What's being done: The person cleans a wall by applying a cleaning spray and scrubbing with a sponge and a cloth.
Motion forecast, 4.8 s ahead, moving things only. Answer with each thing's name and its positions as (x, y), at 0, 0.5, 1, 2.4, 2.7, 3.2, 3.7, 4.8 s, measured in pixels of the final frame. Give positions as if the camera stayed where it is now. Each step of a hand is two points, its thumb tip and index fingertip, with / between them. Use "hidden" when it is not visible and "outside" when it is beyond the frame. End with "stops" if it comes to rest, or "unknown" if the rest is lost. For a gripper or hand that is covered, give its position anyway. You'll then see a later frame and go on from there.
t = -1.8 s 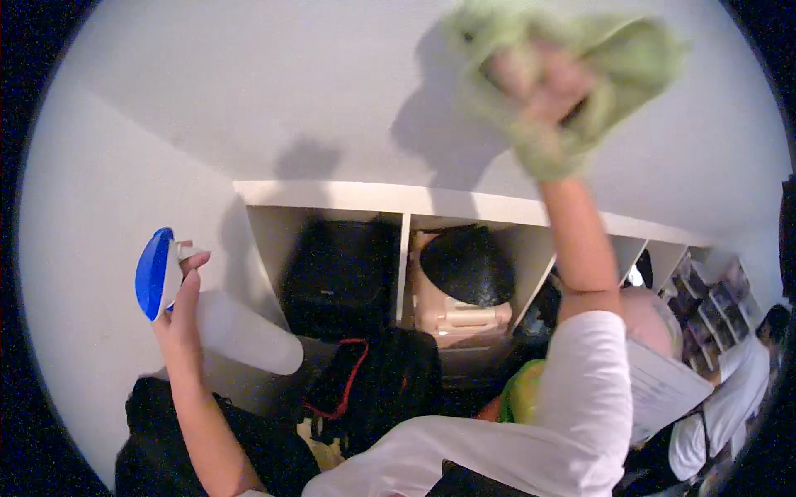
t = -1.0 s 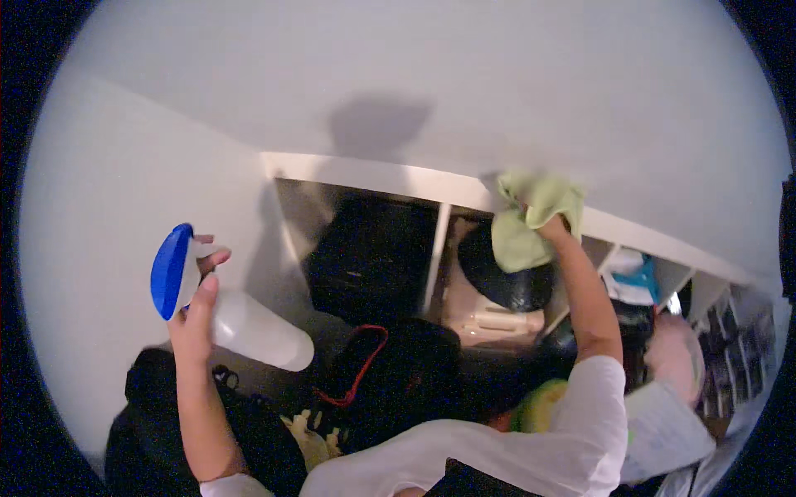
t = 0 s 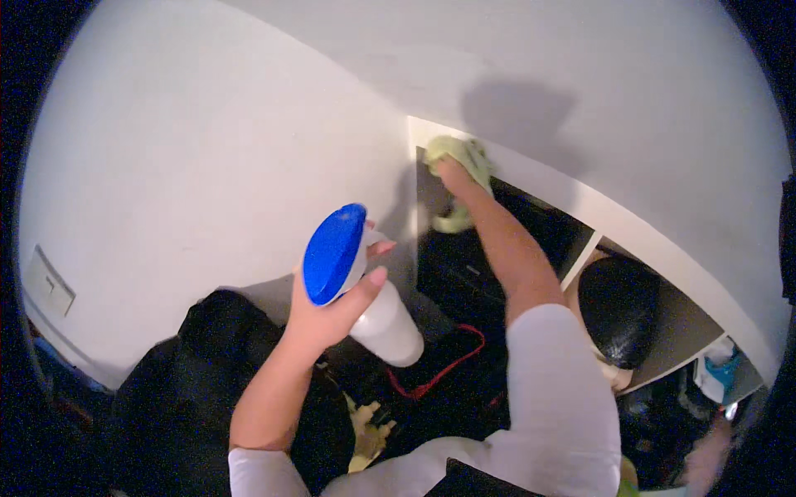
white spray bottle with blue top: (371, 304) (276, 271) (137, 345) hidden hidden (92, 404) (161, 328) hidden
light green cloth: (460, 171) (376, 158) (335, 229) (102, 283) (125, 287) (105, 353) (211, 496) hidden
left hand: (382, 273)/(362, 217) (258, 205)/(269, 177) (78, 321)/(73, 278) unknown
right hand: (436, 169)/(438, 161) (373, 119)/(377, 79) (329, 231)/(314, 217) (109, 311)/(100, 316) (127, 295)/(122, 294) (72, 298)/(58, 277) outside/(140, 494) unknown

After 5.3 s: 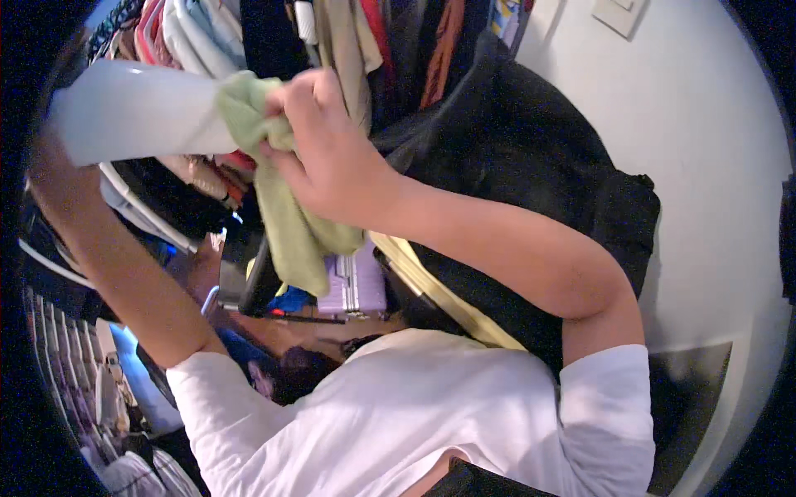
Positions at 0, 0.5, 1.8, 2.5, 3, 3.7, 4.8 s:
white spray bottle with blue top: hidden hidden (669, 254) (656, 262) (645, 270) (639, 244) (627, 231)
light green cloth: (286, 199) (473, 285) hidden hidden hidden hidden hidden
yellow and green sponge: hidden hidden (637, 208) (675, 222) (683, 224) (682, 133) (677, 176)
right hand: (269, 151)/(277, 102) (552, 83)/outside (674, 241)/(683, 222) (674, 274)/(698, 243) (666, 231)/(679, 223) (680, 153)/(680, 143) (679, 176)/(679, 175)

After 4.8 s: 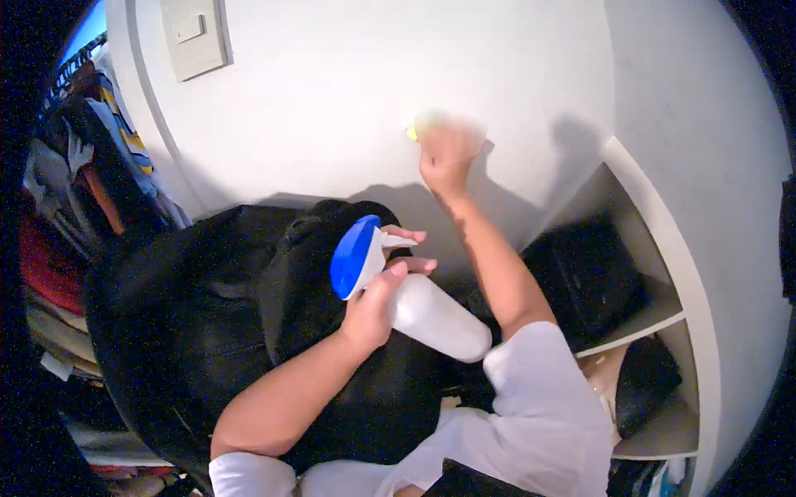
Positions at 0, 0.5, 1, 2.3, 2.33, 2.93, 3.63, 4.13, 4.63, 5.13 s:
white spray bottle with blue top: (413, 302) (404, 300) (407, 305) (407, 279) (406, 280) (416, 303) (415, 300) (424, 306) (432, 305) (431, 304)
yellow and green sponge: (423, 129) (420, 90) (406, 102) (439, 155) (440, 151) (434, 93) (419, 136) (433, 122) (427, 124) (438, 143)
left hand: (404, 272)/(408, 236) (392, 268)/(395, 233) (392, 270)/(394, 237) (389, 239)/(393, 214) (386, 235)/(393, 213) (401, 255)/(407, 230) (404, 257)/(408, 230) (408, 262)/(412, 235) (412, 262)/(413, 235) (417, 259)/(416, 232)
right hand: (424, 127)/(424, 125) (420, 111)/(420, 109) (408, 121)/(408, 120) (431, 162)/(428, 156) (433, 164)/(430, 158) (425, 120)/(425, 116) (425, 135)/(422, 124) (440, 135)/(439, 126) (430, 133)/(429, 126) (439, 145)/(434, 138)

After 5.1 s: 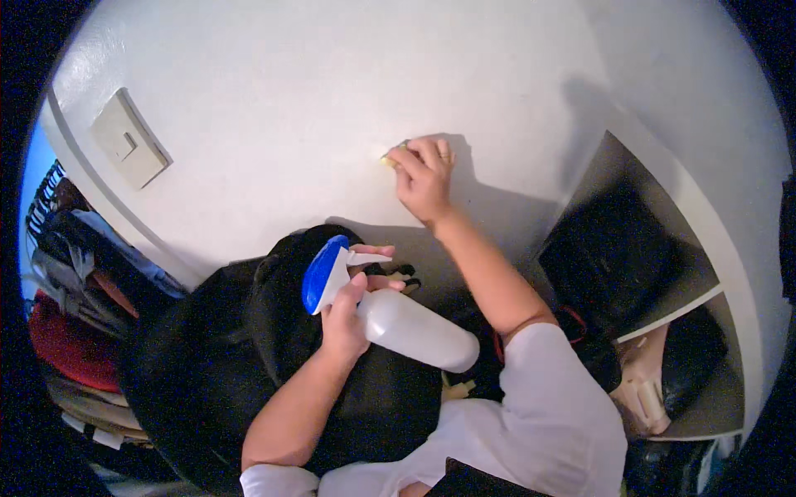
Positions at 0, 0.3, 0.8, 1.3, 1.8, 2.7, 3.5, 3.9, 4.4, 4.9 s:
white spray bottle with blue top: (392, 318) (402, 316) (400, 321) (403, 320) (412, 317) (494, 165) (377, 218) (321, 252) (211, 111) (168, 123)
yellow and green sponge: (394, 155) (396, 156) (370, 125) (431, 127) (482, 91) (560, 81) (399, 2) (408, 18) outside outside
left hand: (365, 275)/(375, 248) (366, 273)/(377, 246) (369, 277)/(381, 250) (369, 277)/(379, 249) (373, 275)/(382, 247) (498, 83)/(494, 82) (320, 108)/(343, 84) (236, 157)/(262, 119) (149, 1)/outside unknown
right hand: (397, 157)/(387, 151) (399, 153)/(387, 148) (383, 141)/(375, 134) (442, 119)/(440, 115) (502, 72)/(506, 64) (561, 65)/(567, 64) outside (430, 12)/(425, 5) outside outside

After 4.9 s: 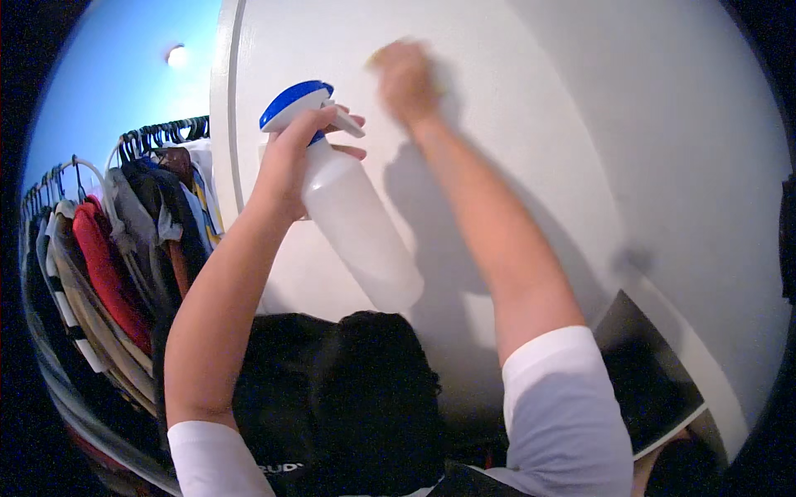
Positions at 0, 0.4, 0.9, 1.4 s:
white spray bottle with blue top: (348, 205) (298, 291) outside hidden
yellow and green sponge: (379, 60) (447, 128) (241, 322) hidden
left hand: (319, 113)/(338, 114) (275, 197)/(293, 184) outside/(137, 394) unknown
right hand: (383, 60)/(380, 60) (458, 125)/(457, 119) (235, 266)/(222, 246) outside/(156, 495)

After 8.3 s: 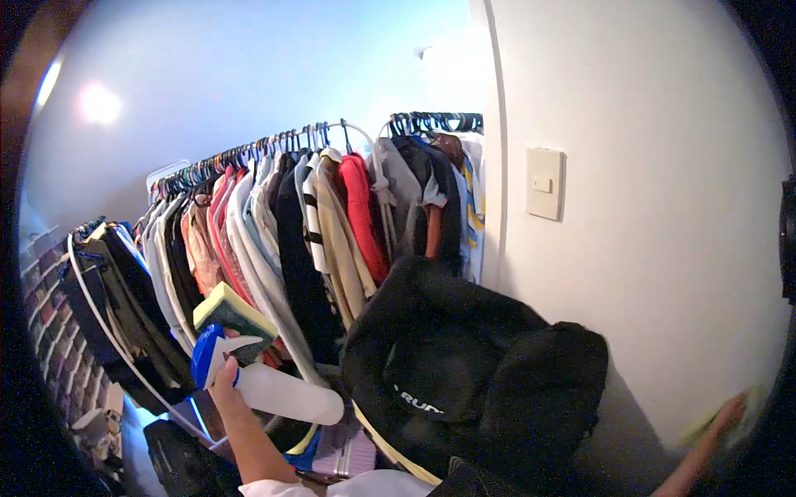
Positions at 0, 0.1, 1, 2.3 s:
left hand: (258, 355)/(241, 323) (308, 345)/(293, 313) (524, 477)/(543, 452) outside/(562, 480)

